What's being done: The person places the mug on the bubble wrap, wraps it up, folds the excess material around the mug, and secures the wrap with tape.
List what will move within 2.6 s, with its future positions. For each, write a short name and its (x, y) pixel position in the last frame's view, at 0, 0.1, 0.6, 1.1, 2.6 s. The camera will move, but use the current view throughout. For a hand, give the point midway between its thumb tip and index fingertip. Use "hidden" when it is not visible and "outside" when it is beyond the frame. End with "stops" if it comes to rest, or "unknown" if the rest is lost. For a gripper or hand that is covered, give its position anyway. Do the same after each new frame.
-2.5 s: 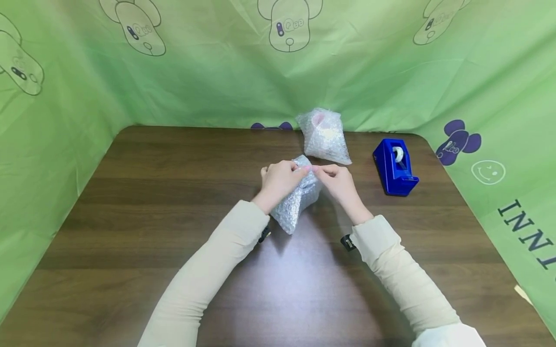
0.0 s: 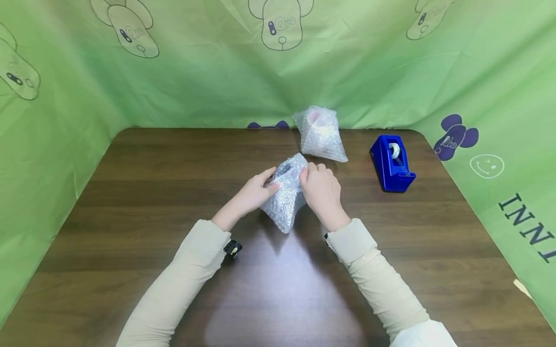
bubble-wrapped dark mug: (286, 192) (287, 192) (286, 192) (286, 192) (281, 155)
left hand: (282, 175) (282, 176) (277, 168) (285, 167) (274, 140)
right hand: (314, 170) (315, 167) (326, 177) (315, 188) (296, 151)

